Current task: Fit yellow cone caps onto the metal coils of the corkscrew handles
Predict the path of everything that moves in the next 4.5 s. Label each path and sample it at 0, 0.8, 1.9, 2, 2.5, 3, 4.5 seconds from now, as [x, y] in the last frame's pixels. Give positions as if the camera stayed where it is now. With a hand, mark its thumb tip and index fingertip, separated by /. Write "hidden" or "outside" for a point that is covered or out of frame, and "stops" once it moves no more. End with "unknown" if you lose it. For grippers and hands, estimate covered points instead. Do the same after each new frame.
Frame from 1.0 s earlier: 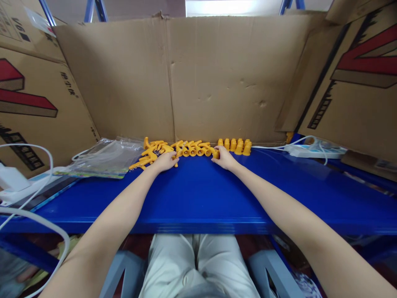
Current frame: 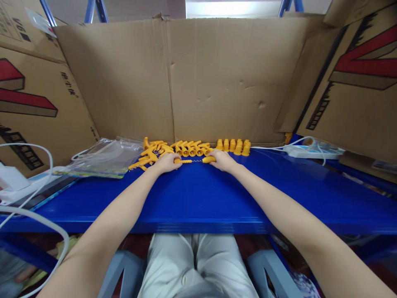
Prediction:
yellow cone cap: [208, 160] [204, 159] [202, 157] stops
left hand: [180, 163]/[181, 161] [184, 163]/[186, 159] [184, 161]/[184, 158] [183, 161]/[183, 158] [184, 160]/[185, 156] [186, 160]/[183, 157] [188, 160]/[184, 156]
right hand: [210, 161]/[206, 158] [202, 163]/[198, 157] [205, 151]/[207, 159] [203, 157]/[207, 157] [206, 145]/[209, 162] [205, 150]/[205, 159] [201, 155]/[206, 161]

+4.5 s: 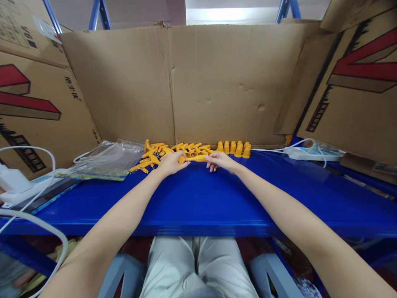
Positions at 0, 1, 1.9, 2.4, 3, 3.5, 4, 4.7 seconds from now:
yellow cone cap: [200, 158] [201, 159] [202, 159] [202, 160] [216, 142] [215, 143] [215, 150] [214, 155]
yellow corkscrew handle with metal coil: [184, 160] [184, 160] [184, 160] [184, 160] [200, 143] [204, 140] [207, 146] hidden
left hand: [189, 162]/[184, 158] [188, 163]/[184, 159] [189, 163]/[185, 158] [189, 163]/[185, 158] [189, 162]/[185, 149] [186, 164]/[185, 165] stops
right hand: [202, 157]/[207, 163] [204, 158]/[205, 157] [204, 154]/[207, 158] [204, 156]/[204, 157] [217, 138]/[220, 137] [213, 147]/[209, 142] [214, 151]/[209, 147] [221, 141]/[219, 138]

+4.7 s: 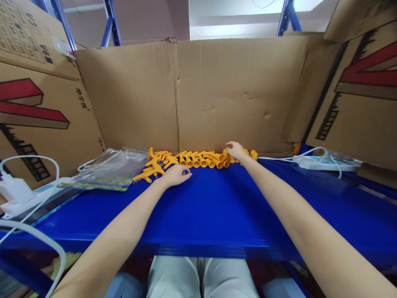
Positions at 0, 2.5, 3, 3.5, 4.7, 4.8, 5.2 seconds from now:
yellow cone cap: [226, 153] [239, 163] [239, 163] [231, 164] [210, 172] stops
yellow corkscrew handle with metal coil: hidden [165, 147] [147, 142] [169, 156] [190, 166] [189, 174] [192, 167]
left hand: [191, 175]/[189, 177] [164, 157]/[164, 159] [162, 148]/[162, 151] [183, 158]/[181, 159] [198, 161]/[196, 156] [196, 159]/[191, 155] [192, 172]/[195, 159]
right hand: [226, 149]/[223, 146] [233, 168]/[237, 164] [233, 168]/[237, 164] [226, 170]/[226, 165] [209, 176]/[207, 173] stops

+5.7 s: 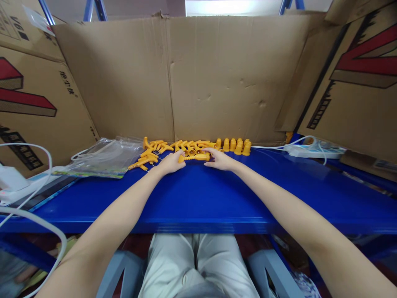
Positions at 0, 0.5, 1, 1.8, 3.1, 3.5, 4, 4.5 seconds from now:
yellow cone cap: [203, 156] [203, 157] [202, 156] [200, 157] [203, 158] [204, 159] [210, 152] [205, 133]
yellow corkscrew handle with metal coil: [184, 158] [184, 159] [184, 159] [184, 159] [186, 158] [187, 158] [191, 157] [195, 126]
left hand: [183, 164]/[185, 158] [184, 164]/[185, 158] [184, 165]/[184, 159] [184, 163]/[185, 160] [191, 163]/[187, 155] [190, 163]/[187, 155] [191, 161]/[186, 143] [185, 159]/[184, 162]
right hand: [204, 163]/[199, 152] [204, 149]/[208, 163] [204, 158]/[208, 158] [200, 162]/[198, 157] [201, 162]/[203, 162] [199, 162]/[202, 164] [207, 145]/[207, 147] [202, 134]/[199, 130]

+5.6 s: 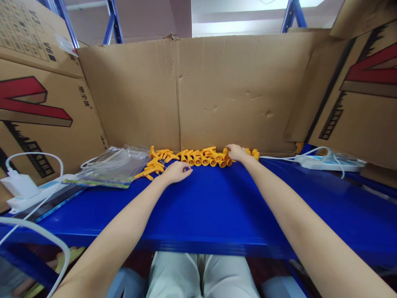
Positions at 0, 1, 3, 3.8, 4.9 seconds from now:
yellow cone cap: [226, 152] [229, 154] [242, 162] [232, 162] [212, 168]
yellow corkscrew handle with metal coil: hidden hidden [160, 165] [166, 145] [189, 161]
left hand: [191, 171]/[190, 173] [191, 172]/[191, 174] [161, 172]/[161, 168] [169, 150]/[162, 143] [191, 159]/[191, 154]
right hand: [229, 153]/[224, 148] [229, 153]/[228, 152] [237, 167]/[241, 164] [229, 167]/[228, 160] [211, 173]/[207, 168]

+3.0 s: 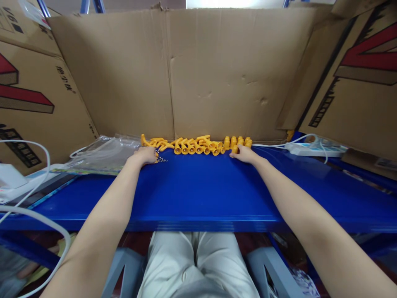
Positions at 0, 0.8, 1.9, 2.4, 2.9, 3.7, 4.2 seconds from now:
yellow cone cap: [235, 150] [225, 150] [205, 156] [205, 156] [204, 154] [203, 154] [201, 152]
yellow corkscrew handle with metal coil: [154, 154] [158, 133] [182, 149] [179, 148] [185, 155] stops
left hand: [155, 160]/[155, 157] [162, 138]/[155, 131] [184, 147]/[184, 142] [179, 147]/[180, 142] [184, 162]/[188, 148] [183, 158]/[185, 153] [183, 158]/[184, 154]
right hand: [230, 154]/[234, 152] [222, 155]/[222, 148] [204, 160]/[200, 156] [206, 160]/[202, 155] [204, 158]/[200, 153] [205, 153]/[209, 159] [204, 151]/[207, 152]

